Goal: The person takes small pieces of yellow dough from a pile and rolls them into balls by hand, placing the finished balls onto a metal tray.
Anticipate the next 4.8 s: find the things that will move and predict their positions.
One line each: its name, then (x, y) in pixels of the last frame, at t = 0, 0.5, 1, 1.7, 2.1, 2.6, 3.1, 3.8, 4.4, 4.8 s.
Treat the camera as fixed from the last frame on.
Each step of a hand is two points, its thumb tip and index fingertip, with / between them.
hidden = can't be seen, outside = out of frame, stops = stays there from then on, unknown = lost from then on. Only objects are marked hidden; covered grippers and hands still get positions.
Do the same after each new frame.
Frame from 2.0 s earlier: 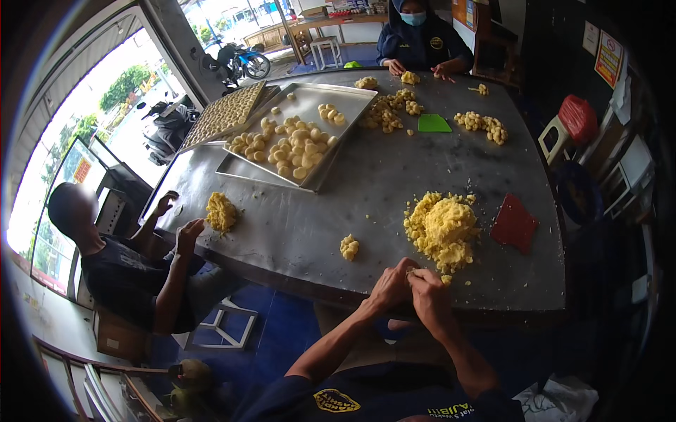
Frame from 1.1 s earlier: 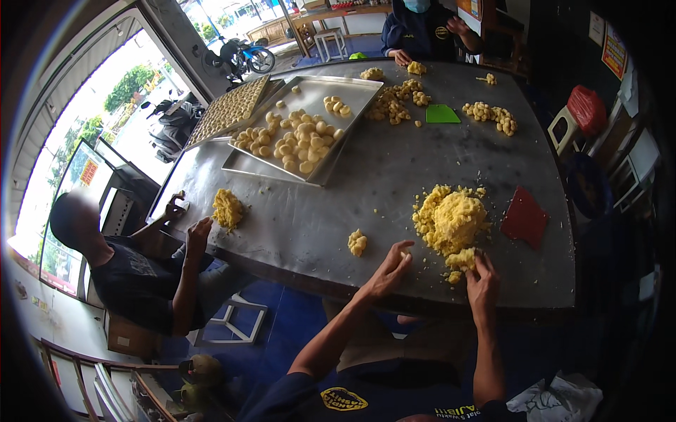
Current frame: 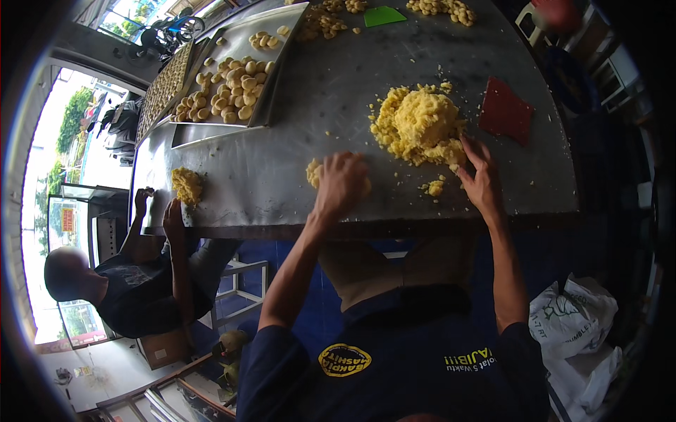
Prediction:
small yellow dough ball: hidden hidden hidden hidden (351, 179) hidden hidden (372, 177) (384, 190) (391, 190)
left hand: (364, 174)/(363, 166) (311, 179)/(325, 158) (308, 152)/(313, 147) (349, 177)/(348, 174) (355, 185)/(348, 174) (368, 145)/(360, 137) (371, 151)/(363, 149) (358, 170)/(358, 166) (392, 187)/(383, 184) (405, 198)/(397, 187)
right hand: (459, 165)/(464, 135) (453, 164)/(461, 137) (474, 156)/(466, 140) (465, 165)/(463, 152) (471, 166)/(469, 147) (476, 171)/(470, 154) (450, 209)/(441, 197) (419, 200)/(403, 180) (395, 192)/(390, 183) (402, 186)/(398, 162)

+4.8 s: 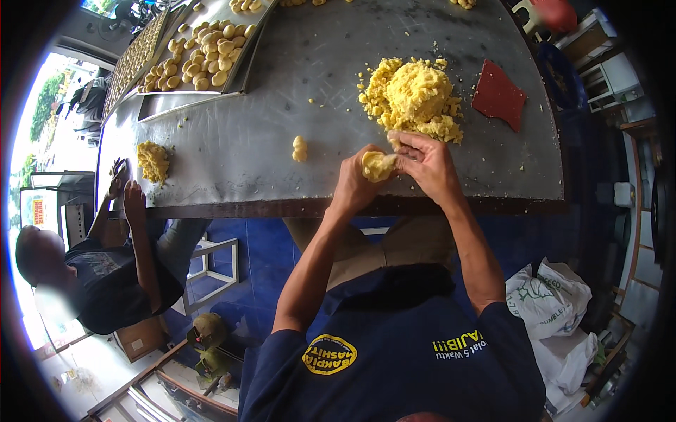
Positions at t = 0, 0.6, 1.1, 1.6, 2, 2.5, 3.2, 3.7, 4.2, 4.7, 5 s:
small yellow dough ball: (377, 166) hidden hidden (337, 164) (342, 162) hidden hidden hidden hidden hidden hidden
small lump of yellow dough: (300, 150) (300, 150) (300, 150) (300, 150) (300, 150) (301, 151) (312, 127) stops
left hand: (391, 174)/(383, 162) (371, 143)/(379, 163) (357, 161)/(356, 154) (323, 115)/(320, 122) (339, 170)/(340, 160) (300, 143)/(301, 127) (305, 119)/(306, 117) (304, 120)/(303, 119) (298, 161)/(308, 139) (349, 125)/(339, 118) (363, 138)/(356, 124)
right hand: (390, 161)/(386, 136) (441, 132)/(441, 115) (444, 153)/(441, 137) (453, 159)/(447, 140) (444, 150)/(452, 130) (446, 149)/(445, 128) (452, 143)/(449, 130) (455, 161)/(452, 142) (462, 159)/(463, 131) (419, 178)/(409, 170) (398, 196)/(383, 184)

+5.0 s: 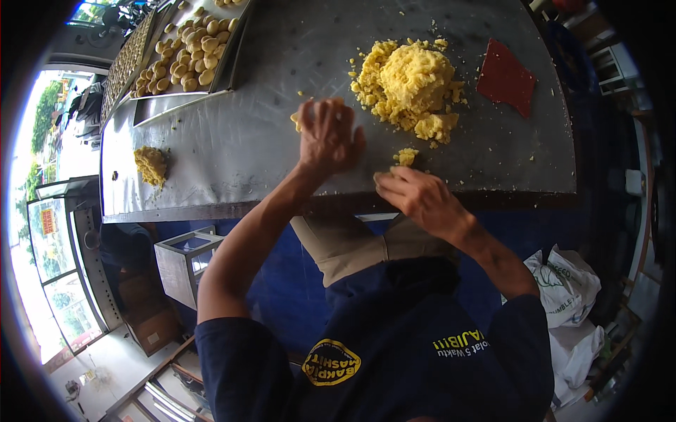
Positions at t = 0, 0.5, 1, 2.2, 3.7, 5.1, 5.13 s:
small yellow dough ball: (334, 104) (342, 131) (349, 158) (394, 160) (338, 157) hidden hidden
left hand: (359, 127)/(350, 113) (348, 128)/(333, 112) (344, 156)/(340, 150) (395, 174)/(391, 158) (321, 122)/(322, 127) (276, 251)/(271, 245) (278, 248)/(271, 241)
right hand: (397, 190)/(381, 178) (443, 175)/(428, 162) (416, 177)/(412, 152) (384, 165)/(379, 139) (443, 144)/(447, 124) (463, 122)/(464, 104) (462, 121)/(463, 103)

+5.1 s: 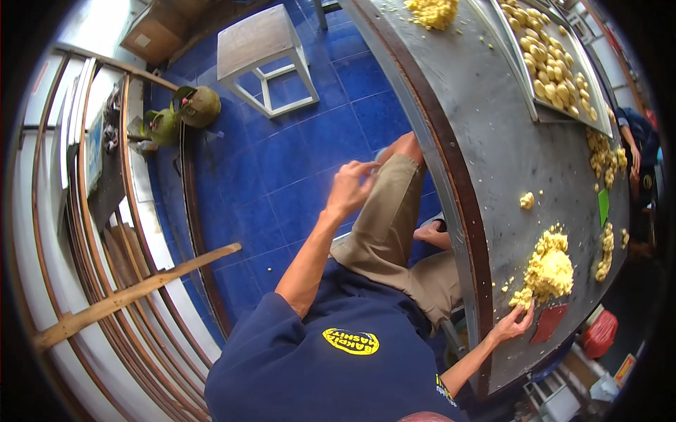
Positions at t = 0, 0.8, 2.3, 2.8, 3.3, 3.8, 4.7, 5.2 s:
left hand: (374, 175)/(376, 164) (397, 195)/(402, 192) (435, 253)/(436, 247) (418, 262)/(420, 252) (417, 273)/(422, 265) (504, 203)/(519, 189) (520, 210)/(518, 207) (524, 208)/(517, 198)
right hand: (524, 303)/(533, 300) (525, 303)/(535, 299) (514, 304)/(525, 301) (510, 303)/(521, 300) (506, 297)/(525, 293) (513, 293)/(529, 290) stops

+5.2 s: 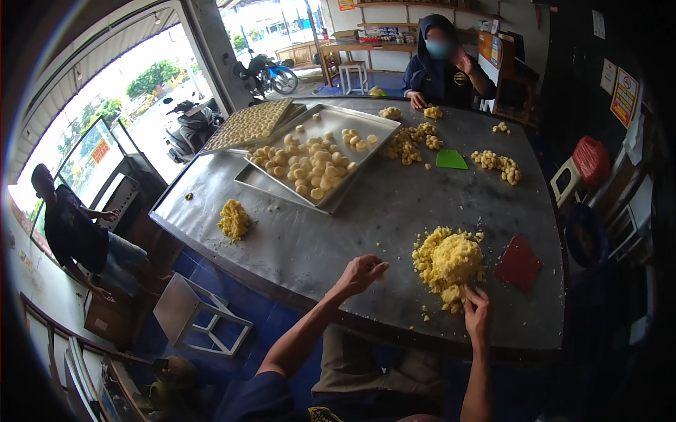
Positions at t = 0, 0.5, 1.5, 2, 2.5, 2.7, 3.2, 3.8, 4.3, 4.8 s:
small yellow dough ball: hidden hidden (375, 298) (380, 298) (386, 297) (419, 295) (409, 303) hidden hidden (380, 297)
left hand: (386, 266)/(380, 266) (370, 278)/(376, 270) (401, 272)/(396, 258) (396, 275)/(393, 268) (387, 288)/(386, 283) (413, 295)/(416, 292) (412, 308)/(409, 299) (414, 295)/(411, 304) (392, 296)/(394, 294) (381, 273)/(381, 275)
right hand: (467, 300)/(466, 287) (469, 306)/(471, 287) (472, 317)/(468, 302) (419, 325)/(415, 320) (431, 319)/(429, 299) (421, 307)/(425, 291) (412, 308)/(410, 298) (446, 300)/(444, 284) (457, 306)/(459, 298) (466, 309)/(465, 300)

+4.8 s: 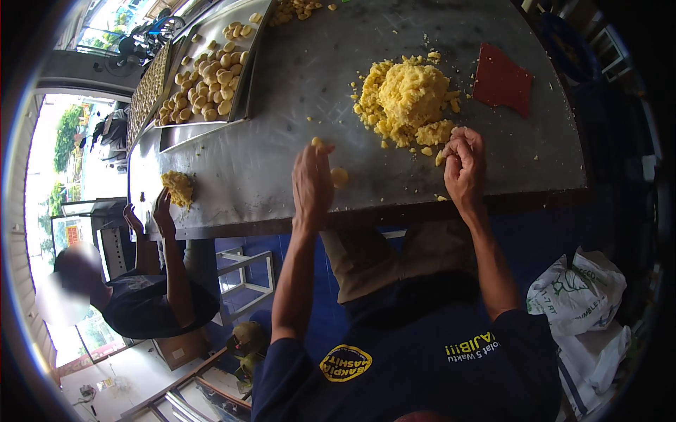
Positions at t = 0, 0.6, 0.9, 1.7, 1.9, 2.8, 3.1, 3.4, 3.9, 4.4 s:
small yellow dough ball: (339, 177) (330, 191) hidden hidden hidden hidden hidden hidden hidden hidden
small lump of yellow dough: (316, 142) (316, 142) (316, 142) (329, 171) (333, 179) (342, 173) (401, 162) (379, 166) (386, 177) (367, 176)
left hand: (325, 151)/(328, 151) (322, 181)/(318, 163) (301, 142)/(291, 122) (349, 131)/(335, 123) (350, 134)/(340, 122) (333, 167)/(329, 161) (381, 156)/(387, 149) (390, 170)/(381, 163) (398, 182)/(391, 169) (365, 151)/(378, 172)
right hand: (453, 151)/(446, 140) (443, 149)/(438, 122) (449, 152)/(438, 121) (449, 147)/(440, 127) (463, 153)/(456, 127) (436, 166)/(420, 150) (407, 173)/(403, 151) (391, 176)/(381, 159) (390, 174)/(379, 146) (454, 130)/(452, 133)

